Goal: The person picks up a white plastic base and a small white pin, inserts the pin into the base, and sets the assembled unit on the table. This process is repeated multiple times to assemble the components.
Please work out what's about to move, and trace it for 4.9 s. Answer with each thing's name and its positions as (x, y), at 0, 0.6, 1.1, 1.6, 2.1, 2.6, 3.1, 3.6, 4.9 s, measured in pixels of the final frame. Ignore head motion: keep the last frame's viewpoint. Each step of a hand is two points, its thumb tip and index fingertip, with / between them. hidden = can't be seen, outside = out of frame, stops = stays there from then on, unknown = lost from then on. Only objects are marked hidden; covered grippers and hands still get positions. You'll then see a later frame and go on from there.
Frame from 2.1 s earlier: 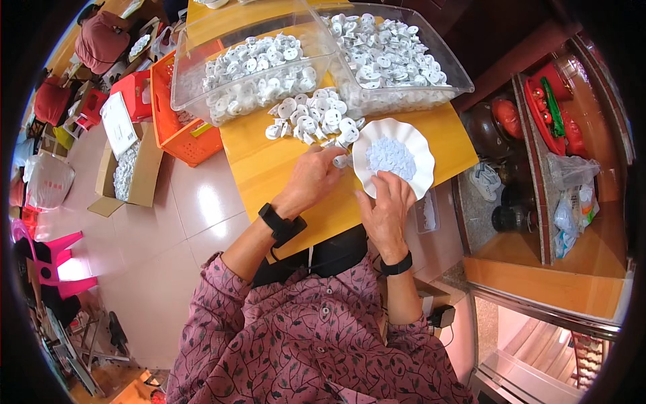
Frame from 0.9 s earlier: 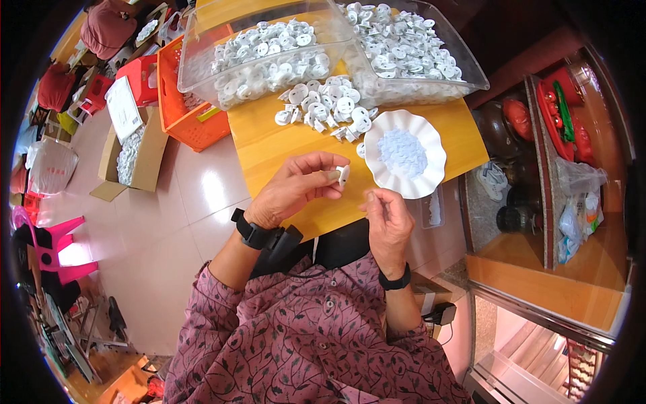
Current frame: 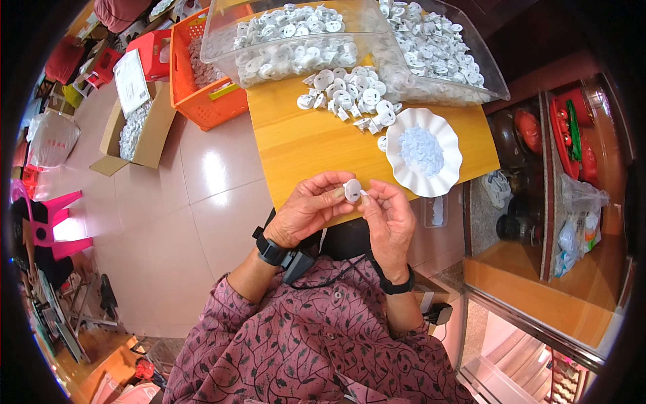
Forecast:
right hand: (366, 199)/(370, 185) (361, 200)/(375, 180) (361, 204)/(371, 181) (360, 205)/(368, 184) (357, 202)/(368, 183) (355, 201)/(359, 200) (355, 199)/(360, 202) (356, 199)/(362, 201) (351, 196)/(352, 200)

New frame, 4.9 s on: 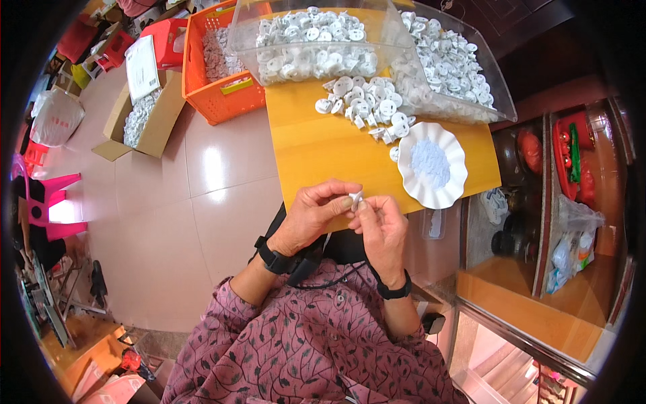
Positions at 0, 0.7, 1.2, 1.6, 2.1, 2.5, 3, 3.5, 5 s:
round white plastic base: (355, 200) (321, 89) hidden hidden hidden hidden hidden hidden hidden
round white plastic base: (376, 133) (376, 133) (376, 133) (376, 133) (369, 142) (363, 149) (363, 156) (368, 161) (354, 203)
small white pin: hidden hidden hidden hidden (393, 189) (394, 189) (387, 199) (381, 211) (363, 206)
left hand: (349, 201)/(357, 190) (314, 94)/(319, 83) (312, 59)/(309, 51) (363, 144)/(360, 138) (368, 146)/(374, 141) (363, 156)/(364, 143) (356, 162)/(356, 148) (368, 167)/(364, 155) (352, 216)/(357, 189)
right hand: (364, 202)/(364, 206) (360, 212)/(365, 213) (400, 187)/(420, 177) (397, 192)/(412, 181) (403, 195)/(403, 190) (396, 205)/(399, 195) (389, 223)/(390, 201) (387, 223)/(384, 215) (365, 207)/(369, 206)

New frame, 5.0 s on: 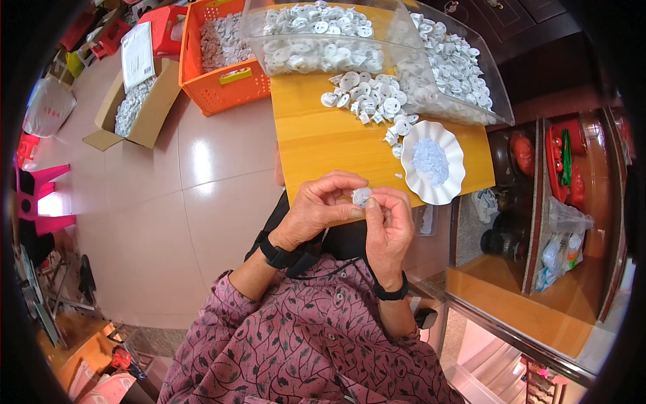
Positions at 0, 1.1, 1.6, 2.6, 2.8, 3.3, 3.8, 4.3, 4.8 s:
round white plastic base: (361, 197) (356, 197) (354, 197) (349, 200) (349, 200) (349, 202) (343, 183) hidden hidden
small white pin: (368, 200) hidden hidden (355, 200) (356, 201) hidden hidden hidden hidden
small white pin: (399, 175) (399, 175) (399, 175) (399, 175) (399, 175) (399, 175) (399, 175) (396, 175) (388, 183)
left hand: (358, 210)/(363, 183) (354, 212)/(359, 185) (353, 212)/(358, 185) (348, 215)/(354, 190) (348, 216)/(353, 190) (348, 216)/(354, 193) (340, 192)/(345, 173) (319, 20)/(307, 13) (329, 107)/(328, 93)
right hand: (371, 201)/(375, 200) (364, 204)/(371, 200) (362, 203)/(370, 199) (357, 206)/(364, 200) (358, 206)/(364, 202) (359, 205)/(362, 202) (365, 207)/(365, 200) (390, 197)/(394, 179) (382, 205)/(385, 185)

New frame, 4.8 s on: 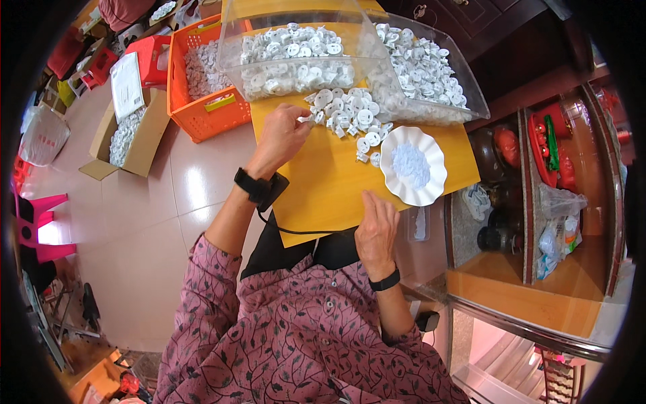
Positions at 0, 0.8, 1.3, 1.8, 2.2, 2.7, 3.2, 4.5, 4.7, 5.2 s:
round white plastic base: (304, 119) (306, 137) (333, 185) (334, 201) (334, 204) (334, 207) (334, 208) stops
small white pin: (370, 191) (358, 207) (359, 223) (352, 220) (348, 215) (339, 214) (339, 214) (334, 212) hidden hidden
left hand: (307, 125)/(305, 112) (304, 138)/(302, 128) (319, 182)/(335, 172) (319, 199)/(334, 187) (322, 207)/(333, 191) (323, 213)/(333, 194) (325, 216)/(334, 197) (325, 217)/(330, 197) (327, 220)/(331, 199) (330, 221)/(334, 202)
right hand: (367, 213)/(368, 193) (369, 227)/(366, 208) (367, 227)/(366, 220) (354, 225)/(358, 221) (353, 219)/(355, 211) (344, 218)/(357, 198) (343, 218)/(356, 197) (337, 217)/(342, 214) stops

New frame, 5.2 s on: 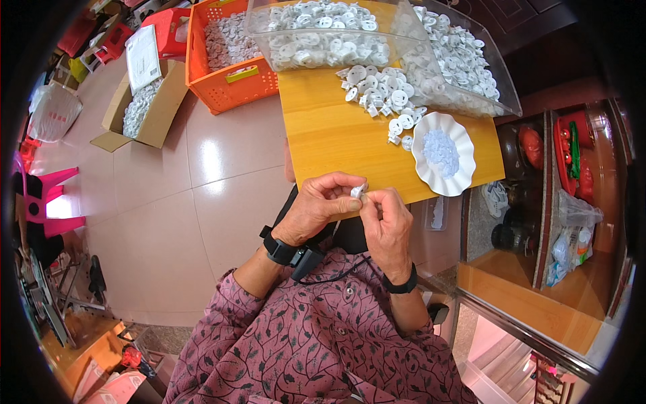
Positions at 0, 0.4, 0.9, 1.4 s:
round white plastic base: (357, 191) (356, 187) (344, 102) hidden
left hand: (357, 203)/(362, 183) (354, 199)/(358, 178) (343, 108)/(347, 97) (352, 65)/(351, 55)
right hand: (366, 200)/(371, 199) (364, 199)/(369, 199) (366, 213)/(371, 211) (410, 194)/(415, 189)

